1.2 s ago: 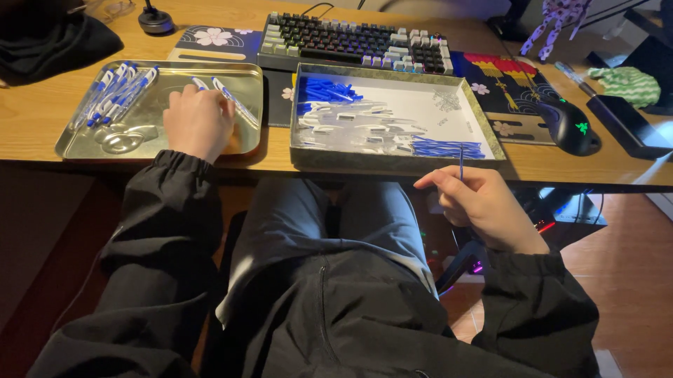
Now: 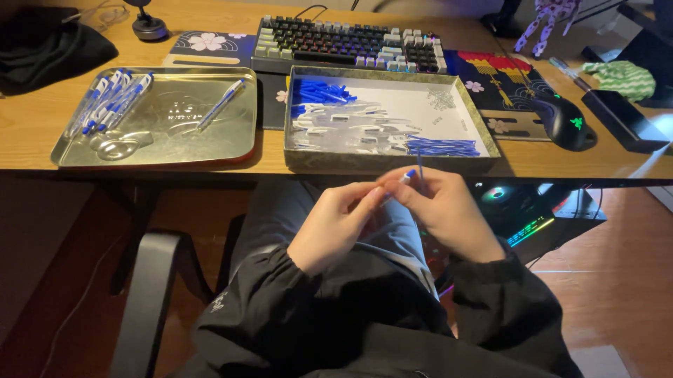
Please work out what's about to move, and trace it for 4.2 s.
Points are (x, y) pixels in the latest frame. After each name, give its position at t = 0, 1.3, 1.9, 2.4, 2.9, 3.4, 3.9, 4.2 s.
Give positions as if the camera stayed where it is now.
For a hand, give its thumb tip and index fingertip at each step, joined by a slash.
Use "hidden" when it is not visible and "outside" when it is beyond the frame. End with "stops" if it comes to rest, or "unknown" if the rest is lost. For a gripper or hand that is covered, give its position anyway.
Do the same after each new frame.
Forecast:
clear pen barrel with white clip: (397, 186) (349, 179) (365, 180) (371, 177) (373, 187) (364, 181) (338, 190) (348, 199)
thin blue ink refill: (421, 171) (400, 203) (416, 167) (408, 157) (439, 169) (373, 58) (368, 60) (374, 110)
blue pen push-button: (410, 174) (324, 138) (348, 149) (381, 161) (384, 175) (334, 73) hidden hidden
left hand: (385, 191)/(394, 191) (343, 162)/(339, 153) (365, 176)/(364, 160) (375, 191)/(369, 177) (372, 196)/(373, 187) (364, 195)/(368, 186) (343, 183)/(340, 164) (344, 178)/(348, 168)
right hand: (384, 183)/(378, 177) (365, 182)/(352, 174) (388, 164)/(375, 164) (391, 167)/(380, 167) (389, 165)/(388, 161) (349, 70)/(347, 66) (349, 86)/(340, 83) (350, 121)/(339, 135)

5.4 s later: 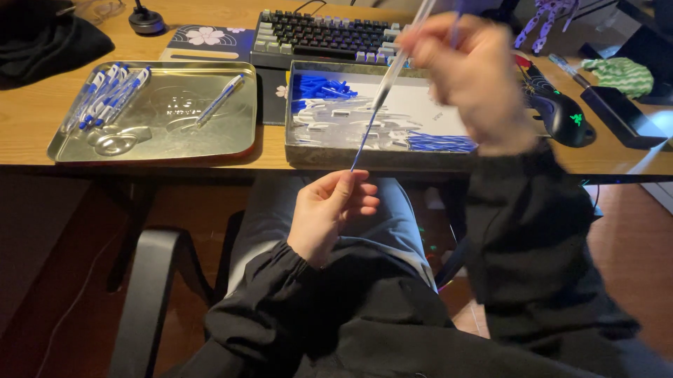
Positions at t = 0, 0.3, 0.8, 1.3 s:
clear pen barrel with white clip: (401, 58) (457, 19) (330, 101) hidden
thin blue ink refill: (455, 27) (401, 62) (346, 98) (391, 54)
thin blue ink refill with spring: (364, 140) (359, 135) (338, 121) (328, 118)
left hand: (350, 175)/(367, 177) (345, 177)/(363, 180) (329, 168)/(350, 170) (320, 162)/(340, 163)
right hand: (409, 42)/(404, 38) (524, 1)/outside (335, 106)/(356, 118) (356, 73)/(334, 68)

